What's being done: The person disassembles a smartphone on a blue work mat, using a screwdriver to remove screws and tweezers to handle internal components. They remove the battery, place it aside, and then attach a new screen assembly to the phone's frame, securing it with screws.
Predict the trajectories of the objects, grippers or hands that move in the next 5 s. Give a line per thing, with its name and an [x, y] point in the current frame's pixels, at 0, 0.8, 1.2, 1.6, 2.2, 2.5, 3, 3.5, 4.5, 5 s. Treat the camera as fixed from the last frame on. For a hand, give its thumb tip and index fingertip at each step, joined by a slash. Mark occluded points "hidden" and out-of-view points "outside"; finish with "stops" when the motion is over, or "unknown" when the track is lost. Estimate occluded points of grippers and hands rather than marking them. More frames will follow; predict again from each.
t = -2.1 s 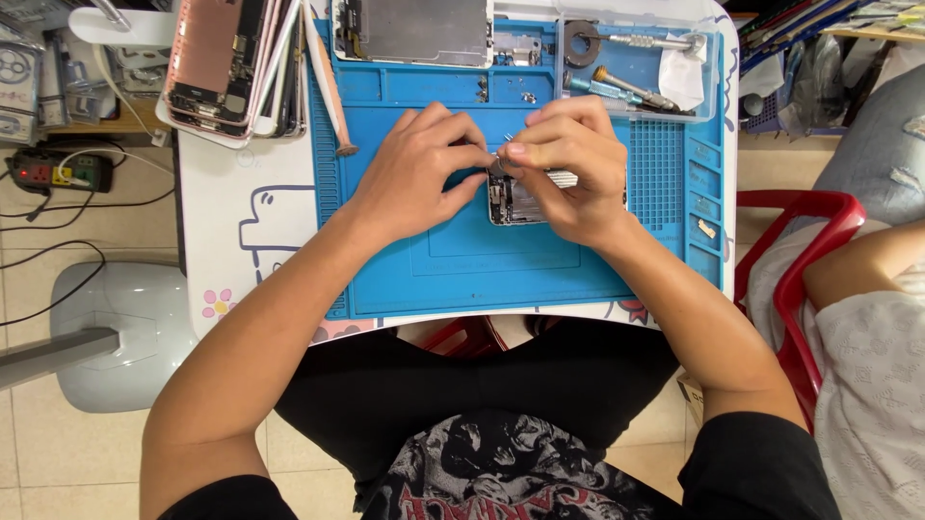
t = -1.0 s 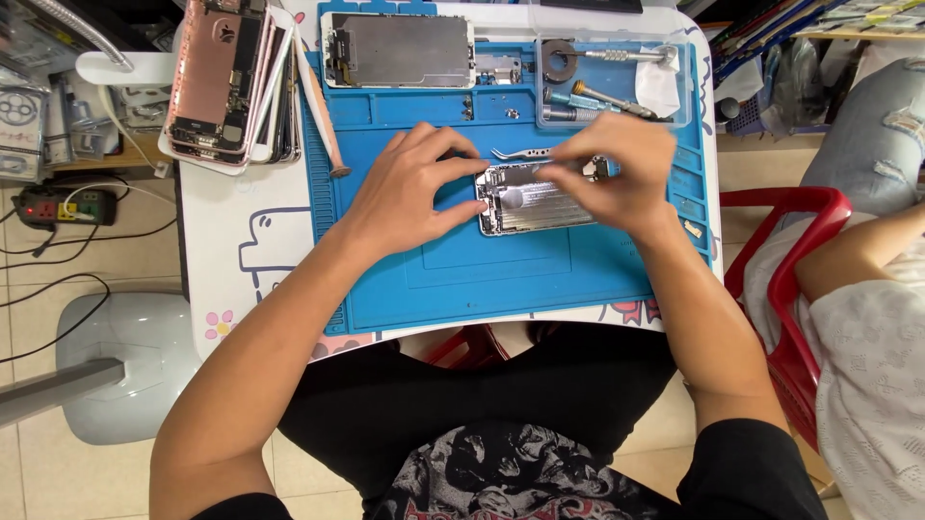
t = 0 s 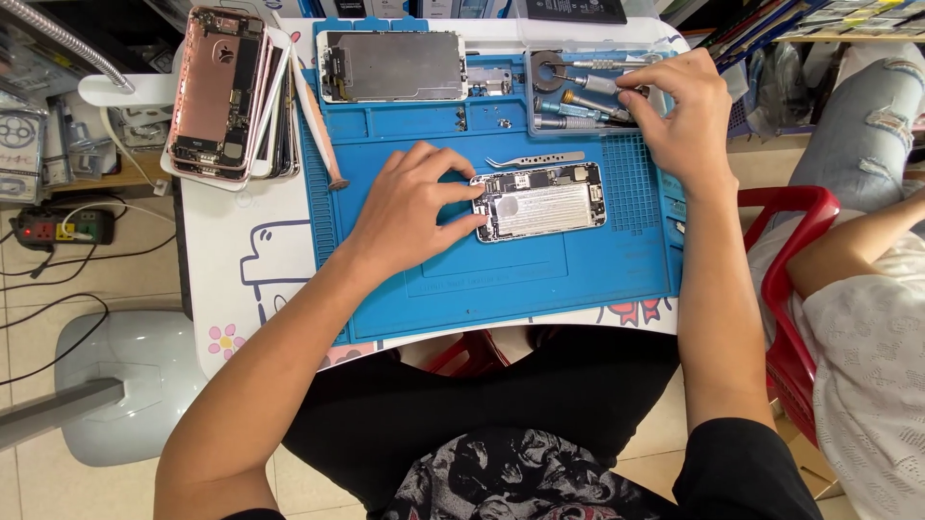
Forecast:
black phone battery: [575, 10] [568, 11] [570, 0] [563, 178] [545, 202] [539, 207] stops
left hand: [483, 223]/[482, 194] [488, 239]/[490, 174] [488, 235]/[489, 175] [486, 237]/[488, 177] [486, 235]/[485, 190] [487, 234]/[489, 179] [490, 236]/[490, 190] [489, 237]/[489, 201] [490, 251]/[495, 183] [486, 247]/[491, 206]
right hand: [622, 91]/[620, 83] [594, 28]/outside outside [609, 147]/[606, 130] [583, 170]/[578, 156] [573, 179]/[564, 169] [576, 177]/[564, 174] [563, 179]/[555, 177] [563, 228]/[571, 167] [553, 232]/[552, 192]

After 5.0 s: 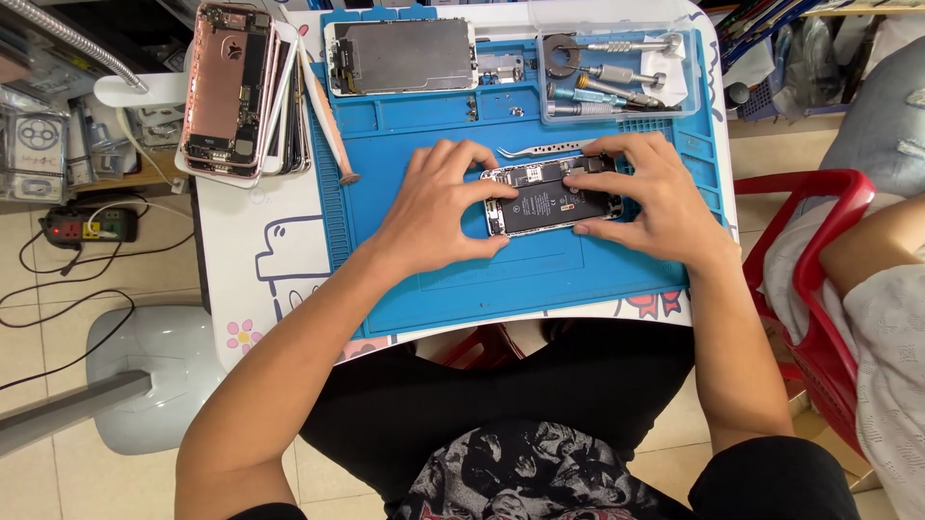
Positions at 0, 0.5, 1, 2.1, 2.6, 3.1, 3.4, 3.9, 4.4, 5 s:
open phone body with exposed circuit board: [551, 195] [549, 196] [549, 201] [514, 229] [515, 239] [517, 246] [515, 246] [515, 253] [418, 215] [387, 211]
black phone battery: [552, 204] [553, 204] [552, 208] [514, 242] [514, 250] [515, 257] [514, 257] [512, 261] [406, 221] [375, 218]
left hand: [500, 240]/[504, 198] [500, 239]/[507, 201] [495, 245]/[512, 186] [512, 233]/[517, 196] [511, 222]/[517, 205] [512, 227]/[520, 212] [513, 224]/[522, 216] [515, 214]/[514, 179] [307, 149]/[325, 167] [323, 127]/[330, 128]
right hand: [569, 223]/[567, 182] [567, 226]/[570, 183] [571, 224]/[571, 167] [543, 222]/[541, 198] [543, 225]/[539, 204] [536, 228]/[529, 209] [533, 232]/[526, 212] [553, 218]/[550, 239] [461, 246]/[450, 226] [411, 268]/[421, 190]

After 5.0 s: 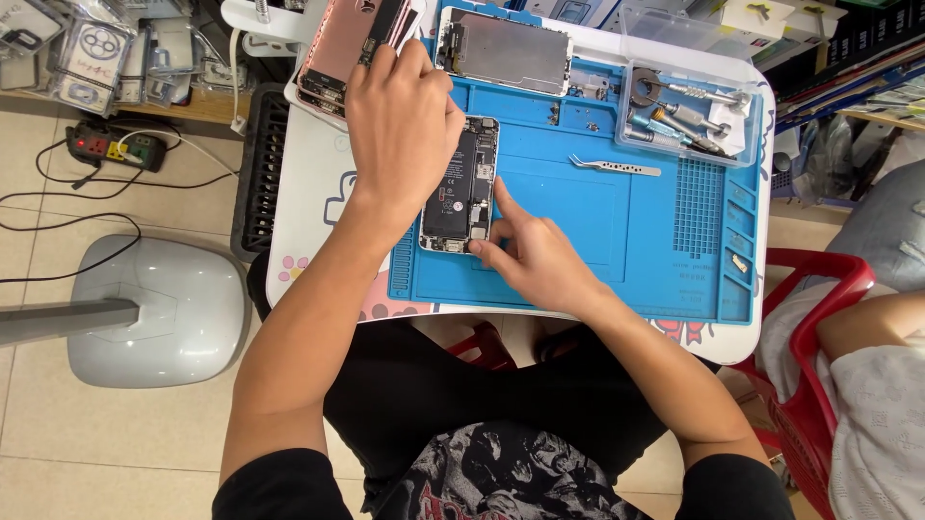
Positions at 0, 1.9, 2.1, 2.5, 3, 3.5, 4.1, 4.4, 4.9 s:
black phone battery: [449, 188] [469, 179] stops
white-framed phone screen assembly: [503, 52] [612, 246] [608, 251] [607, 252] [606, 255] [577, 263] stops
thin silver metal backplate: [512, 52] [615, 253] [610, 257] [610, 258] [607, 260] [576, 266] stops
right hand: [473, 242]/[494, 174] [600, 279]/[643, 247] [597, 280]/[638, 249] [594, 277]/[644, 244] [597, 324]/[653, 289] [581, 325]/[614, 280] [540, 305]/[600, 233] [555, 298]/[599, 240] [552, 318]/[607, 246]

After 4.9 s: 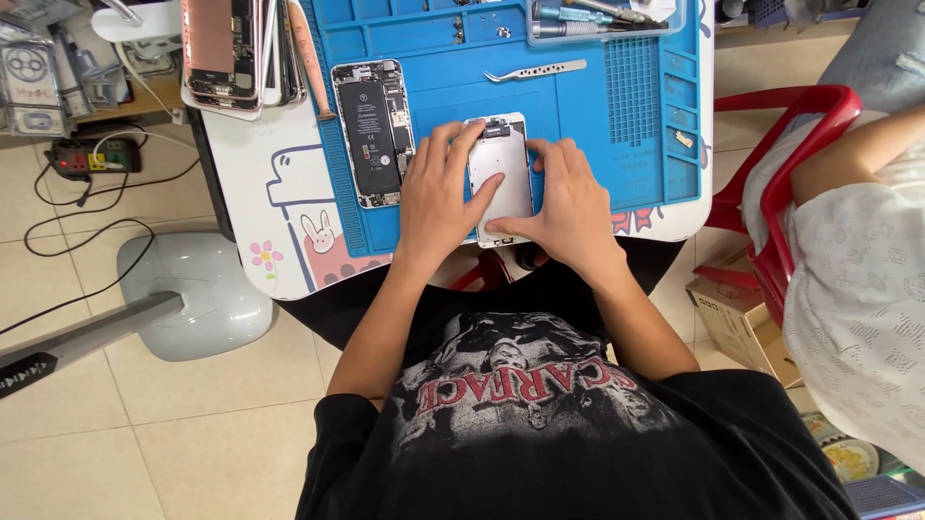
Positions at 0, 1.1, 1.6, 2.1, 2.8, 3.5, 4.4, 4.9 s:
white-framed phone screen assembly: [500, 181] [497, 165] [502, 164] [501, 167] [525, 146] [512, 136] [511, 138] [505, 140]
thin silver metal backplate: [500, 183] [498, 167] [504, 166] [502, 171] [526, 148] [516, 136] [515, 130] [491, 98]
curved silver tweezers: [536, 71] [536, 71] [536, 71] [603, 135] [637, 160] [626, 130] [688, 120] [617, 110]
left hand: [501, 171]/[483, 123] [499, 166]/[473, 109] [458, 142]/[471, 152] [456, 177]/[513, 126] [503, 172]/[506, 98] [489, 166]/[484, 113] [493, 165]/[486, 89] [468, 140]/[456, 45]
right hand: [492, 230]/[529, 150] [533, 220]/[536, 171] [539, 79]/[544, 47] [609, 144]/[614, 140] [622, 156]/[612, 159] [608, 122]/[598, 128] [668, 111]/[650, 107] [609, 106]/[607, 86]

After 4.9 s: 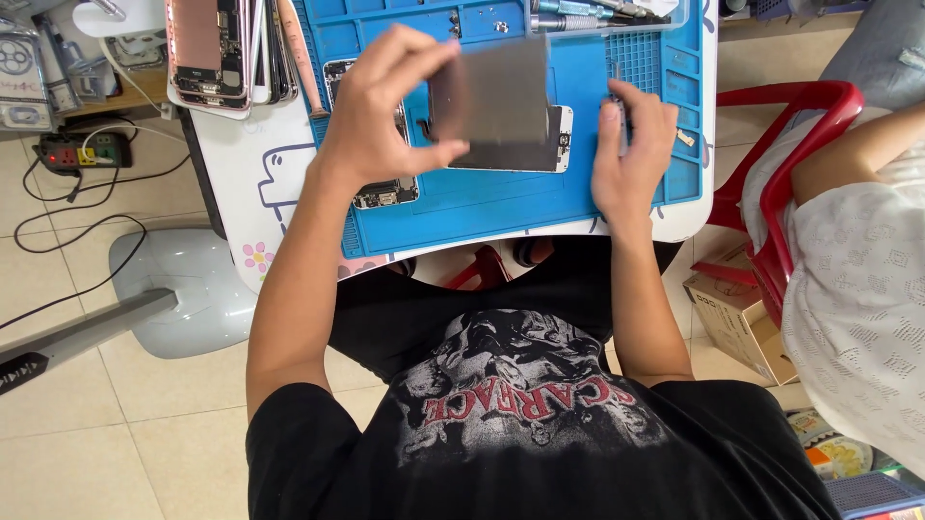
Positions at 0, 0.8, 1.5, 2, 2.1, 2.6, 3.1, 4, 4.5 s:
thin silver metal backplate: [491, 98] [505, 146] [557, 117] [506, 139] stops
curved silver tweezers: [620, 110] [608, 88] stops
left hand: [467, 141]/[456, 43] [486, 182]/[485, 108] [455, 166]/[450, 157] [433, 161]/[428, 145] [433, 162]/[427, 146] [432, 164]/[431, 149] [441, 168]/[433, 148] [448, 171]/[444, 132] [456, 172]/[444, 132]
right hand: [612, 106]/[609, 85] [517, 186]/[534, 145] [567, 159]/[583, 137] [519, 174]/[539, 159] [518, 174]/[538, 159] [516, 177]/[535, 159] [515, 179]/[532, 153] [514, 177]/[524, 155] [513, 175]/[519, 151]

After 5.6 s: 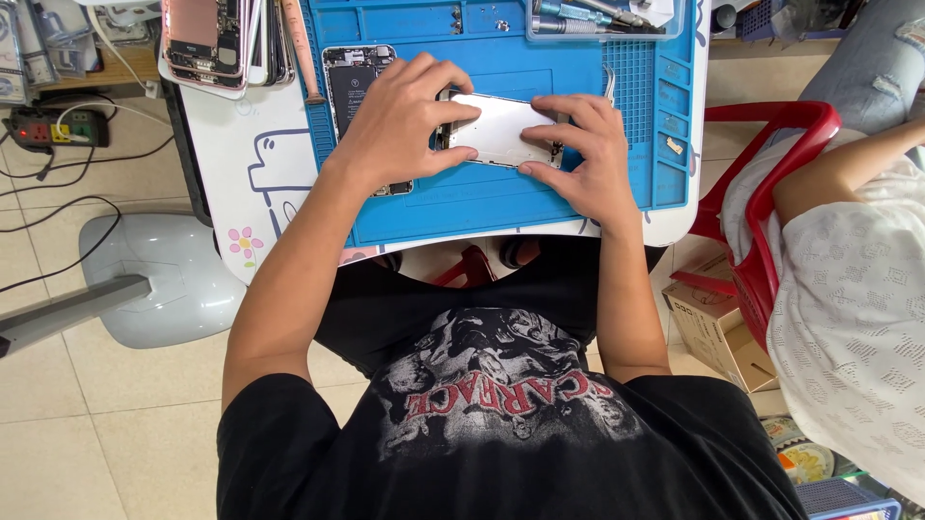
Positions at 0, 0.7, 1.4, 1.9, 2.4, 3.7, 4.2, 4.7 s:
white-framed phone screen assembly: [500, 131] [500, 132] [501, 131] [503, 133] [526, 154] [489, 117] [508, 149] [504, 156]
thin silver metal backplate: [502, 131] [503, 132] [504, 131] [506, 133] [525, 155] [493, 121] [507, 155] [504, 160]
curved silver tweezers: [610, 87] [610, 87] [610, 87] [610, 87] [610, 87] hidden [665, 88] [652, 148]
left hand: [476, 155]/[468, 118] [474, 156]/[470, 115] [474, 154]/[480, 98] [476, 157]/[491, 73] [499, 147]/[512, 145] [460, 88]/[466, 74] [529, 109]/[526, 85] [527, 123]/[521, 81]
right hand: [516, 162]/[523, 135] [534, 152]/[540, 118] [528, 160]/[550, 110] [520, 163]/[557, 106] [544, 156]/[566, 132] [621, 111]/[620, 102] [646, 118]/[644, 81] [638, 118]/[632, 119]

